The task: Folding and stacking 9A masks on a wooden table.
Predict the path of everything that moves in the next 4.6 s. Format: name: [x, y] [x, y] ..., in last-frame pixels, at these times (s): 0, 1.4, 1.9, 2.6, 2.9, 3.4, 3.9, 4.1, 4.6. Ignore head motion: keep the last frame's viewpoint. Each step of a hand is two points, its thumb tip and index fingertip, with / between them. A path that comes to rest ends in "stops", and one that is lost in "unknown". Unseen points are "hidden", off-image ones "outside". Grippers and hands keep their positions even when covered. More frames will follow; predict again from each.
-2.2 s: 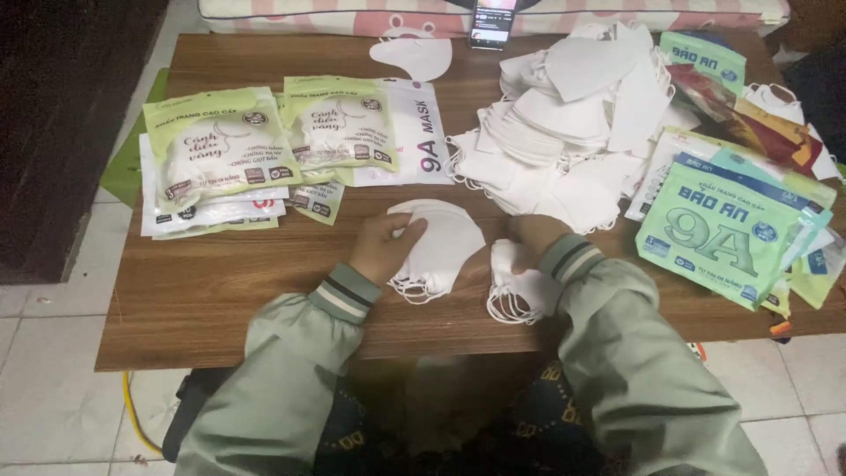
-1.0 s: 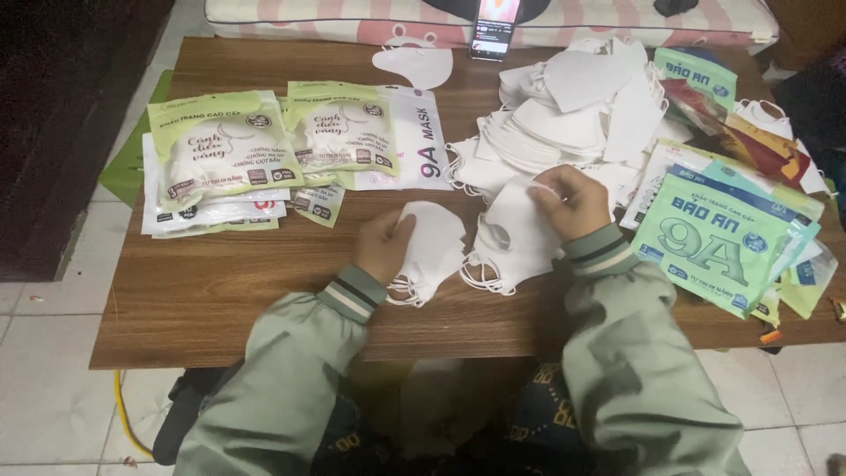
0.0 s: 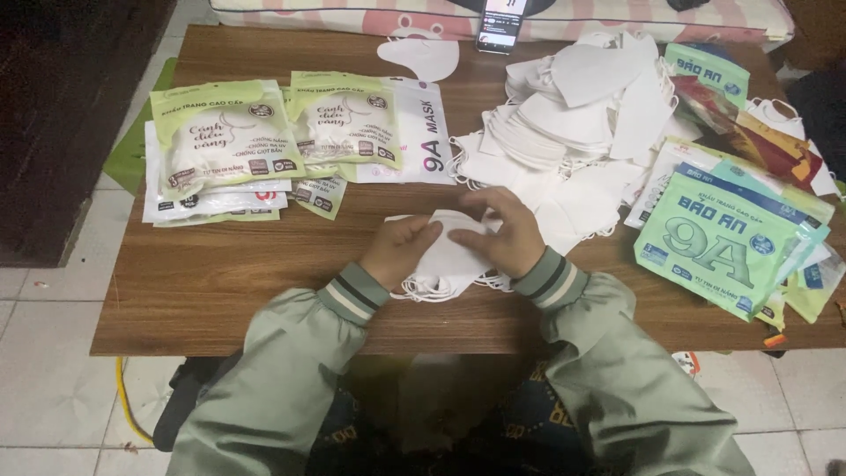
stack of white folded masks: [436, 260] [435, 240] [430, 238] [434, 258] [436, 242] stops
white folded mask: hidden [507, 237] [509, 229] [457, 246] hidden hidden hidden hidden hidden
left hand: [440, 223]/[448, 222] [414, 220]/[426, 207] [415, 216]/[425, 206] [434, 221]/[438, 222] [423, 216]/[430, 220] stops
right hand: [453, 236]/[462, 201] [522, 228]/[533, 210] [524, 206]/[524, 197] [463, 227]/[466, 220] [510, 229]/[519, 214] [497, 255]/[485, 211] [499, 251]/[501, 229] [502, 252]/[502, 223] [513, 235]/[510, 215]

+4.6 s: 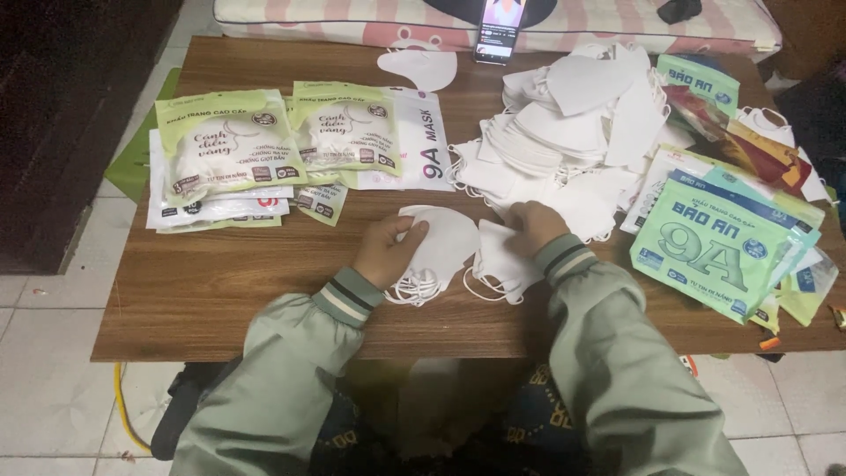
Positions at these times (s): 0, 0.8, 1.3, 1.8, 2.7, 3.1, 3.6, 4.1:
stack of white folded masks: [438, 247] [423, 250] [443, 263] [436, 248] [427, 248] [440, 265] [430, 257] [399, 217]
white folded mask: [505, 254] [467, 249] [454, 261] hidden hidden hidden hidden hidden
white folded mask: hidden hidden hidden [502, 259] [492, 242] [459, 263] hidden hidden
left hand: [425, 221]/[432, 226] [427, 215]/[415, 215] [443, 234]/[444, 236] [425, 224]/[429, 233] [413, 219]/[413, 222] [441, 232]/[443, 241] [422, 222]/[412, 216] [360, 180]/[367, 185]
right hand: [510, 240]/[507, 221] [467, 236]/[468, 228] [452, 249]/[453, 241] [505, 244]/[503, 223] [501, 215]/[500, 205] [456, 238]/[455, 232] [472, 228]/[473, 219] [386, 283]/[394, 247]

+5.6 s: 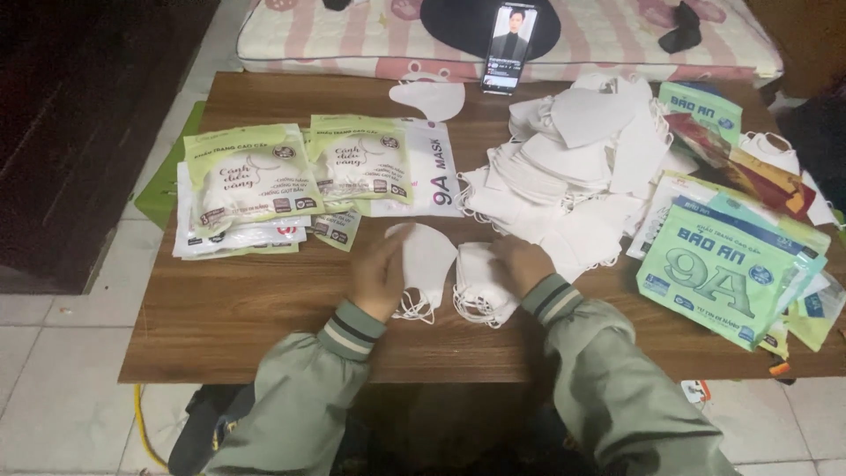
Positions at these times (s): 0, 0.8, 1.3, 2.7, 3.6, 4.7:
stack of white folded masks: [424, 264] [431, 300] [425, 288] stops
bunch of white folded masks: [484, 280] [508, 268] [484, 292] [489, 307] [482, 285] [495, 311]
left hand: [399, 247]/[411, 228] [437, 268]/[438, 264] [419, 261]/[421, 257] [413, 256]/[421, 256] [414, 261]/[414, 258] [420, 263]/[424, 259]
right hand: [495, 264]/[487, 250] [453, 282]/[454, 276] [472, 261]/[479, 247] [465, 265]/[466, 260] [487, 283]/[493, 245] [466, 271]/[464, 266]

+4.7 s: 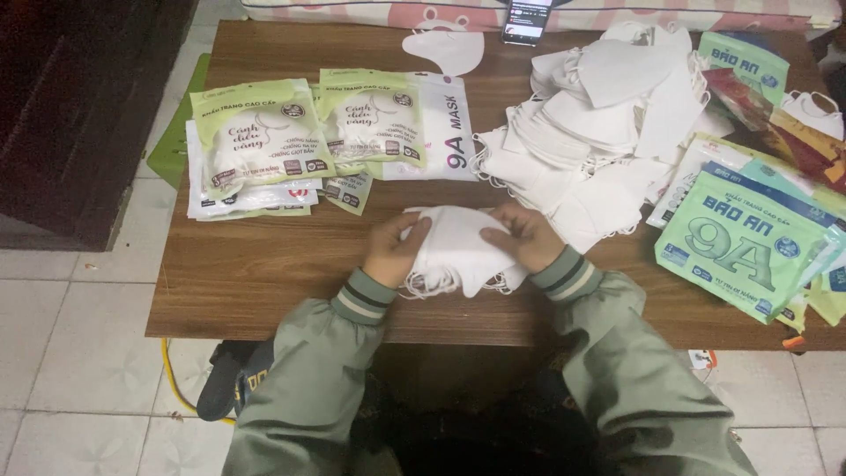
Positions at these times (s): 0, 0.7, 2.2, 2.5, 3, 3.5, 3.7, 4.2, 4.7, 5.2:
stack of white folded masks: [438, 251] [444, 246] [437, 246] [434, 234] [461, 247] [451, 237] [456, 233] [460, 234] [449, 228] [453, 239]
bunch of white folded masks: [506, 271] [502, 250] [507, 243] [509, 252] [509, 252] [509, 252] [509, 252] [508, 264] [511, 284] [511, 284]
white folded mask: hidden hidden [510, 231] [515, 232] [492, 249] hidden hidden hidden hidden hidden
white folded mask: hidden hidden hidden hidden hidden hidden hidden hidden [524, 195] [483, 237]
left hand: [433, 222]/[437, 219] [429, 221]/[428, 216] [416, 230]/[428, 224] [419, 223]/[420, 217] [460, 222]/[459, 221] [439, 214]/[440, 216] [444, 210]/[446, 215] [445, 207]/[448, 211] [438, 201]/[438, 206] [450, 208]/[459, 214]
right hand: [479, 231]/[477, 226] [507, 242]/[515, 212] [529, 204]/[523, 198] [535, 191]/[533, 190] [507, 206]/[504, 199] [519, 236]/[523, 207] [518, 233]/[523, 209] [517, 239]/[516, 217] [549, 185]/[549, 176] [497, 215]/[492, 211]

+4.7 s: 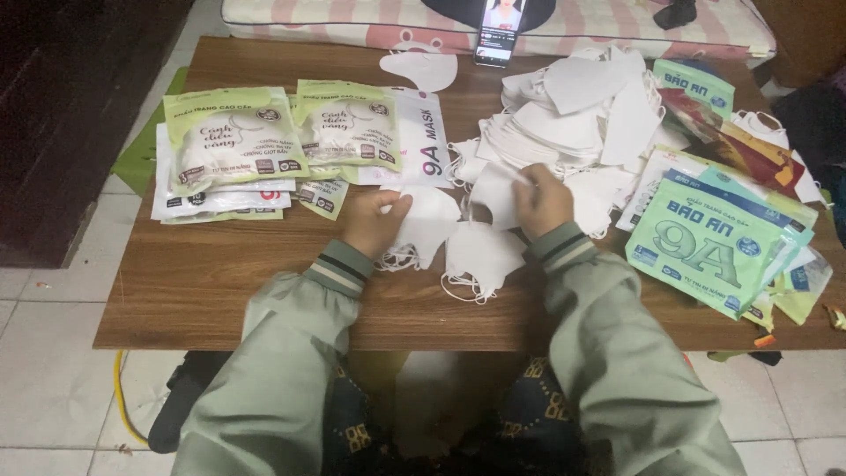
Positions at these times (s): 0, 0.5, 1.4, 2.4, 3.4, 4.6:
stack of white folded masks: [423, 225] [427, 235] [430, 229] [432, 230] [426, 230] [441, 239]
bunch of white folded masks: [481, 258] [481, 258] [482, 257] [503, 223] [502, 199] [457, 234]
white folded mask: [497, 194] [456, 232] hidden hidden hidden hidden
left hand: [411, 197]/[411, 203] [423, 203]/[432, 211] [415, 205]/[417, 210] [413, 206]/[417, 210] [410, 204]/[414, 209] [419, 209]/[430, 212]
right hand: [520, 184]/[520, 176] [469, 210]/[465, 206] [482, 235]/[488, 219] [524, 211]/[524, 196] [534, 171]/[538, 168] [459, 214]/[473, 182]

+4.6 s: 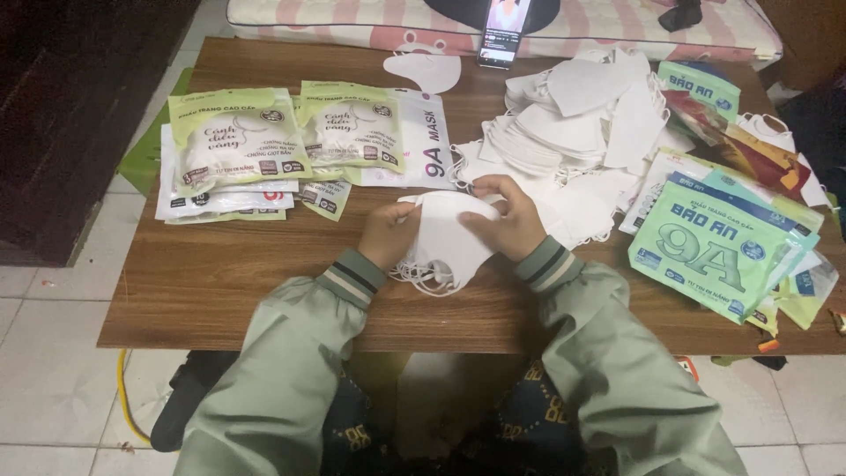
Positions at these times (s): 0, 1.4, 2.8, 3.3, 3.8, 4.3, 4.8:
stack of white folded masks: [444, 241] [447, 242] [442, 238] [436, 248] [428, 224] [421, 209] [429, 218]
white folded mask: hidden hidden [508, 195] [467, 231] hidden hidden hidden
thick bunch of white masks: hidden hidden hidden hidden hidden [426, 256] [495, 227]
left hand: [422, 210]/[433, 214] [428, 210]/[434, 220] [421, 208]/[416, 203] [419, 209]/[433, 204] [401, 182]/[403, 183] [390, 179]/[399, 178] [405, 187]/[412, 187]
right hand: [462, 215]/[476, 184] [469, 222]/[470, 214] [527, 182]/[528, 176] [481, 204]/[478, 199] [460, 208]/[465, 204] [431, 253]/[449, 217] [525, 221]/[528, 192]

